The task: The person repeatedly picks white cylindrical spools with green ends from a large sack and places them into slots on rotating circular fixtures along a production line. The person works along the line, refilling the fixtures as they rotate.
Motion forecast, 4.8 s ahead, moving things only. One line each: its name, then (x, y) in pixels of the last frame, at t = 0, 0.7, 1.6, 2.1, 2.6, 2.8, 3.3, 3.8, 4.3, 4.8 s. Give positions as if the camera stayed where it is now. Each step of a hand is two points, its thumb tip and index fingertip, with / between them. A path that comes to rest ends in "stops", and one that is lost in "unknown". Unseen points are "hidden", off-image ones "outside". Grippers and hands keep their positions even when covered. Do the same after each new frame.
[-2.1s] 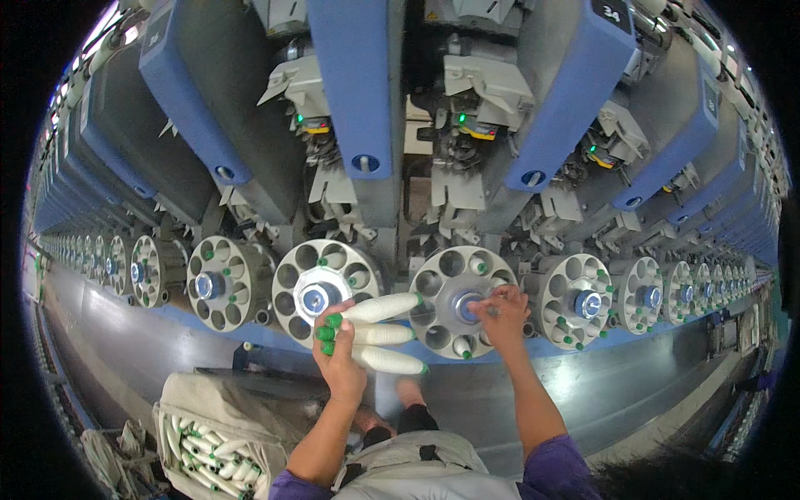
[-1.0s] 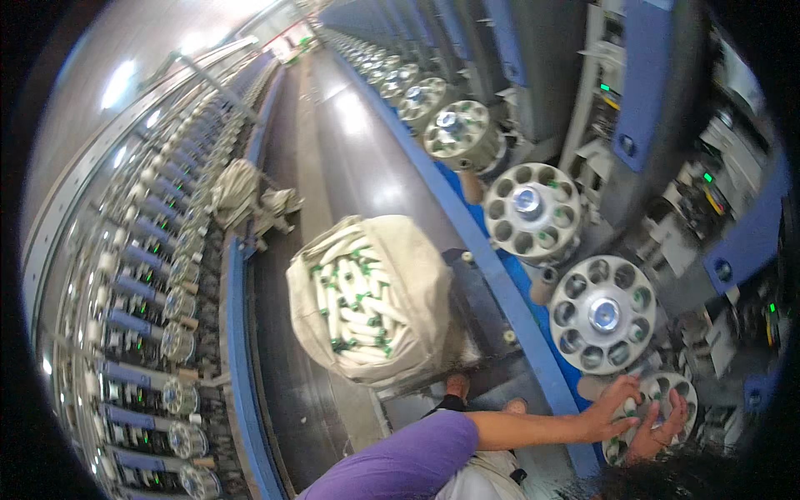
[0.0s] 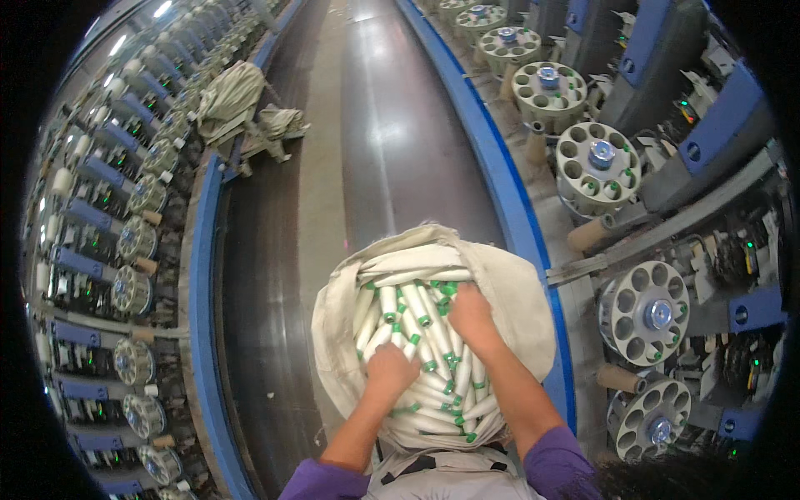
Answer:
bunch of white green-tipped spools: (392, 343) (480, 401) (594, 432) (591, 425) (626, 450) (632, 463) (590, 420) (573, 347) (595, 340) (640, 355)
left hand: (408, 363)/(392, 351) (509, 377)/(511, 357) (615, 393)/(616, 378) (610, 387)/(607, 375) (630, 445)/(635, 426) (647, 445)/(647, 430) (605, 371)/(607, 379) (580, 282)/(578, 294) (606, 270)/(608, 289) (649, 305)/(653, 310)
right hand: (454, 303)/(458, 295) (503, 397)/(511, 375) (628, 445)/(612, 456) (628, 485)/(613, 489) (659, 440)/(667, 438) (650, 457)/(649, 449) (639, 475)/(628, 478) (593, 423)/(610, 389) (631, 462)/(623, 458) (640, 432)/(642, 428)

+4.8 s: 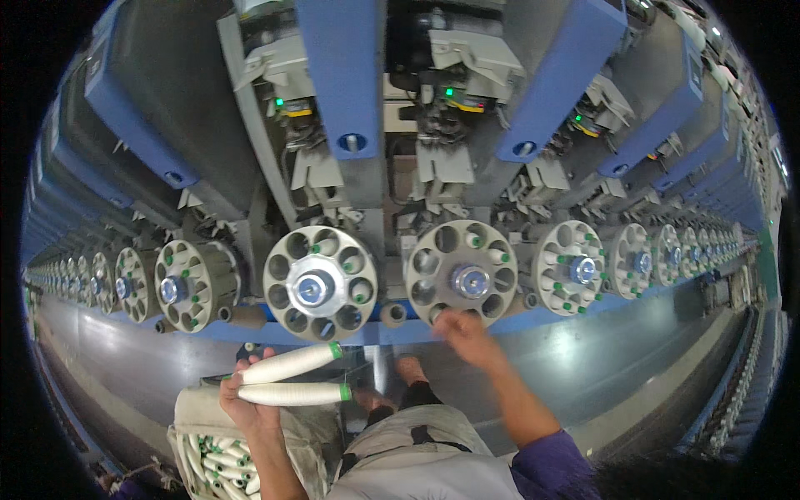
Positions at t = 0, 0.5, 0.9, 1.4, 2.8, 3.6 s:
large cloth sack of spools on a cart: (238, 452) (238, 452) (238, 452) (238, 452) (249, 461) (190, 439)
bunch of white green-tipped spools: (292, 379) (406, 308) (374, 315) (487, 300) hidden hidden
left hand: (236, 374)/(243, 368) (346, 313)/(356, 307) (314, 326)/(325, 322) (483, 300)/(481, 292) outside (242, 497)/(233, 497)
right hand: (424, 342)/(425, 332) (482, 303)/(482, 301) (472, 291)/(468, 298) (573, 214)/(569, 211) (186, 409)/(191, 400) (232, 419)/(222, 420)

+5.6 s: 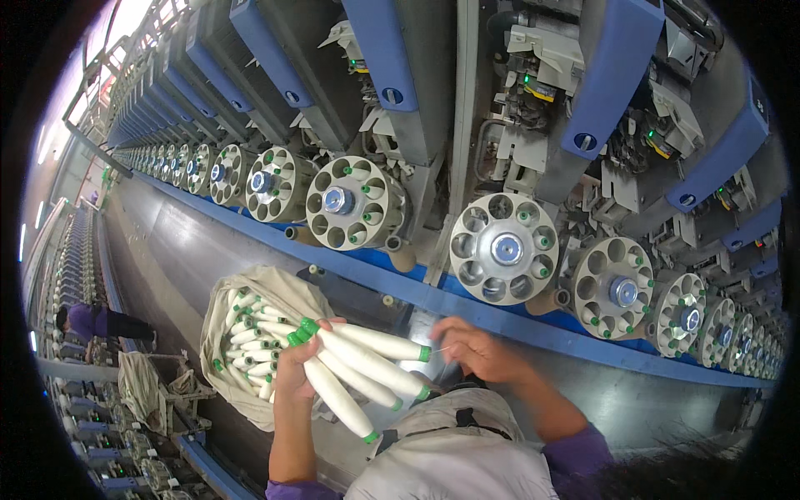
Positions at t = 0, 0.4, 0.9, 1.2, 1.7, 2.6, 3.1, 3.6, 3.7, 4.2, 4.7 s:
bunch of white green-tipped spools: (359, 369) (391, 364) (388, 366) (401, 355) (475, 308) (343, 331) (325, 315) (333, 305) (345, 298) (364, 291) (374, 297)
left hand: (309, 342)/(321, 328) (337, 335)/(346, 330) (335, 345)/(344, 337) (349, 345)/(357, 330) (465, 308)/(454, 294) (299, 315)/(307, 314) (279, 295)/(288, 297) (288, 278)/(298, 281) (301, 275)/(311, 275) (317, 289)/(322, 276) (327, 280)/(333, 279)
right hand: (440, 349)/(441, 362) (503, 324)/(489, 334) (541, 307)/(530, 319) (477, 326)/(467, 316) (510, 244)/(512, 234) (400, 313)/(404, 316) (364, 328)/(360, 324) (523, 269)/(523, 268) (510, 256)/(509, 250) (426, 302)/(421, 308) (434, 315)/(437, 319)

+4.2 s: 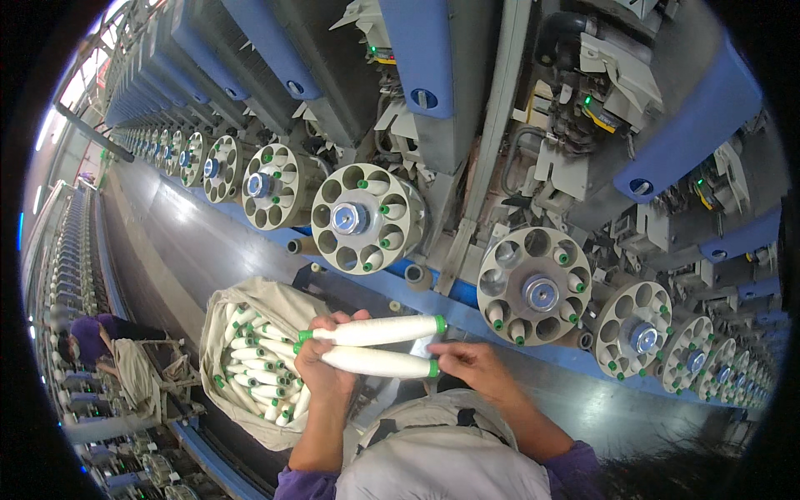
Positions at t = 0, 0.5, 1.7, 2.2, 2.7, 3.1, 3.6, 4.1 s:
bunch of white green-tipped spools: hidden hidden hidden hidden hidden (282, 383) (241, 360) (218, 357)
left hand: (323, 344)/(329, 327) (333, 318)/(338, 314) (576, 353)/(575, 350) (510, 346)/(515, 319) (291, 422)/(276, 409) (292, 423)/(280, 413) (223, 342)/(231, 331) (187, 339)/(195, 326)
right hand: (445, 352)/(438, 355) (453, 365)/(455, 369) (571, 305)/(569, 294) (571, 297)/(573, 291) (292, 395)/(269, 365) (301, 389)/(281, 346) (257, 361)/(256, 323) (278, 342)/(292, 346)

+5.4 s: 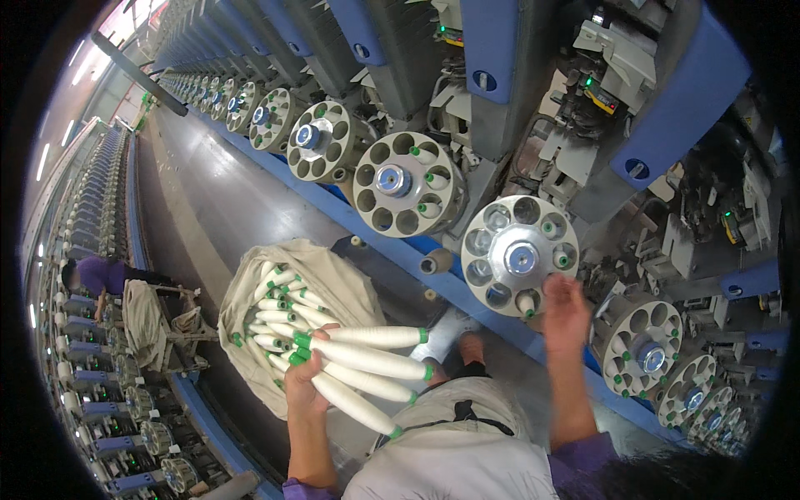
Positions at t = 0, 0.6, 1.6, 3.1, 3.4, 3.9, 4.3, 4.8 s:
bunch of white green-tipped spools: (362, 369) (470, 330) (315, 321) (389, 296) (449, 284) (388, 299) (349, 295) (351, 275)
left hand: (315, 354)/(325, 334) (456, 332)/(454, 316) (268, 298)/(276, 279) (380, 258)/(386, 252) (450, 269)/(450, 255) (361, 235)/(381, 235) (317, 243)/(331, 242) (302, 243)/(319, 242)
right hand: (555, 281)/(546, 280) (526, 256)/(528, 243) (521, 262)/(513, 262) (394, 279)/(395, 267) (457, 279)/(463, 274) (473, 266)/(476, 251) (406, 307)/(403, 312) (396, 312)/(400, 310)

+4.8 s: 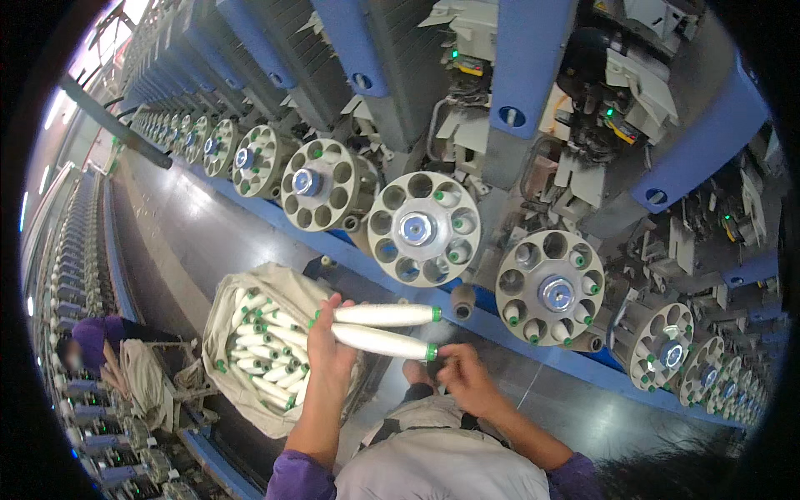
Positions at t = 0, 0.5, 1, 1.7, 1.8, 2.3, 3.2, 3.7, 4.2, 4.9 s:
bunch of white green-tipped spools: (380, 329) (391, 332) (412, 319) hidden hidden hidden hidden hidden hidden hidden
bunch of white green-tipped spools: hidden hidden hidden hidden hidden hidden (248, 322) (245, 328) (335, 272) (312, 297)
left hand: (321, 302)/(338, 298) (340, 288)/(362, 290) (354, 284)/(366, 278) (418, 310)/(416, 302) (320, 341)/(319, 336) (264, 361)/(265, 369) (240, 317)/(250, 308) (215, 301)/(232, 289) (284, 249)/(303, 231) (267, 270)/(282, 267)
right hand: (442, 364)/(444, 361) (445, 401)/(450, 403) (475, 346)/(467, 343) (542, 283)/(549, 275) (482, 288)/(489, 273) (277, 356)/(255, 338) (269, 339)/(267, 290) (311, 326)/(327, 338) (416, 250)/(415, 241) (351, 279)/(356, 274)

